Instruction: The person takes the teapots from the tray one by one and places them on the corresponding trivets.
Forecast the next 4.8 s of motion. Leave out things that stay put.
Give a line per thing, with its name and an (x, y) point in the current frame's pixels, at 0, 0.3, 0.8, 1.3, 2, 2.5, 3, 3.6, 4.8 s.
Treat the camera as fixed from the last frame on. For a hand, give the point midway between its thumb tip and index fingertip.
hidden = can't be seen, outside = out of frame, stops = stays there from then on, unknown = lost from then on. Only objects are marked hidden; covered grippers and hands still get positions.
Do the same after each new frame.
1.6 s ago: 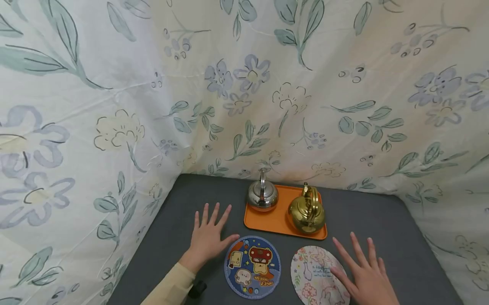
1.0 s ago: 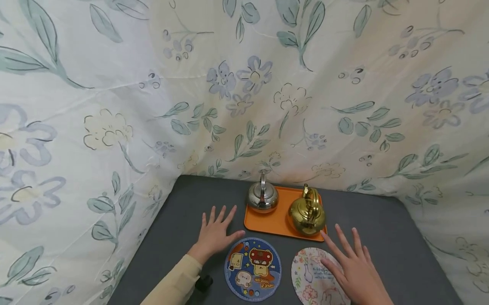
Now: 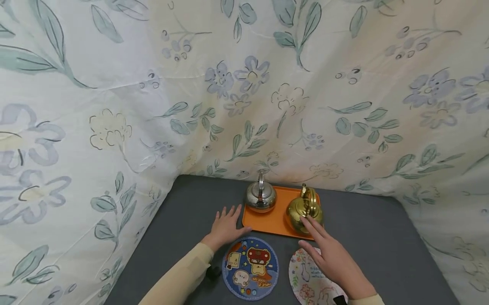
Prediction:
right hand: (302, 230) (298, 225) (295, 218) (287, 206) (276, 192) (270, 186) (266, 187) (259, 187) (265, 186)

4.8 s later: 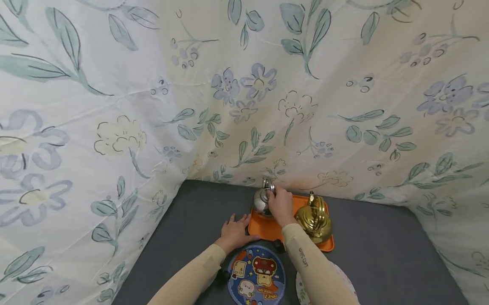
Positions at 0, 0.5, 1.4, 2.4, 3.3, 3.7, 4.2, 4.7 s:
silver teapot: (266, 201) (266, 201) (265, 205) (265, 210) (268, 221) (269, 225) (268, 231) (266, 242)
right hand: (271, 193) (273, 192) (271, 193) (272, 200) (278, 212) (279, 217) (279, 222) (276, 233)

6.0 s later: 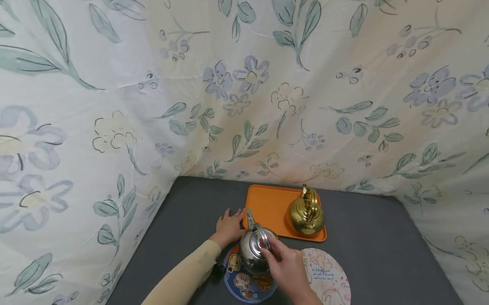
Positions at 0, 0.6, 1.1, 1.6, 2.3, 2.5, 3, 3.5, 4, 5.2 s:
silver teapot: (258, 250) (257, 253) (256, 258) stops
right hand: (264, 244) (262, 246) (259, 252) (257, 254) (258, 251) (258, 252) (259, 255) (259, 247) (278, 224) (300, 197)

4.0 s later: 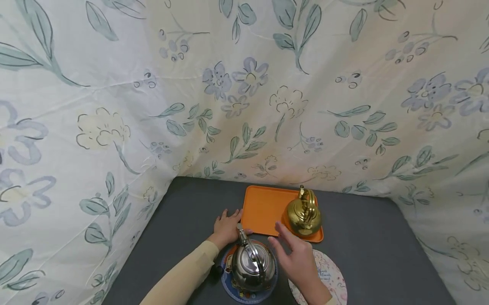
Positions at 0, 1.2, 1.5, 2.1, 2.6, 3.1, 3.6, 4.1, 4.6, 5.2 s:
gold teapot: (304, 215) (304, 215) (304, 215) (303, 214) (303, 217) (304, 214) (304, 214) (304, 217) (304, 219) (308, 227)
right hand: (275, 232) (298, 203) (302, 202) (309, 196) (311, 198) (313, 196) (313, 195) (315, 197) (316, 199) (320, 208)

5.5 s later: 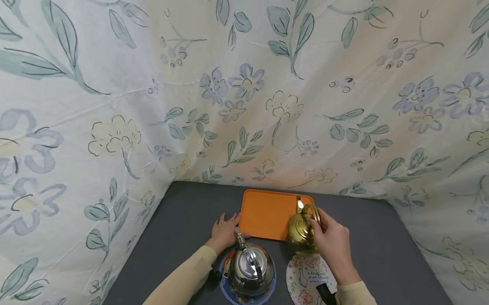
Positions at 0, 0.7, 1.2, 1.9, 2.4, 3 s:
gold teapot: (306, 231) (308, 241) (310, 252) (314, 262) (316, 267) (317, 274)
right hand: (317, 215) (319, 225) (324, 236) (329, 248) (333, 253) (334, 261)

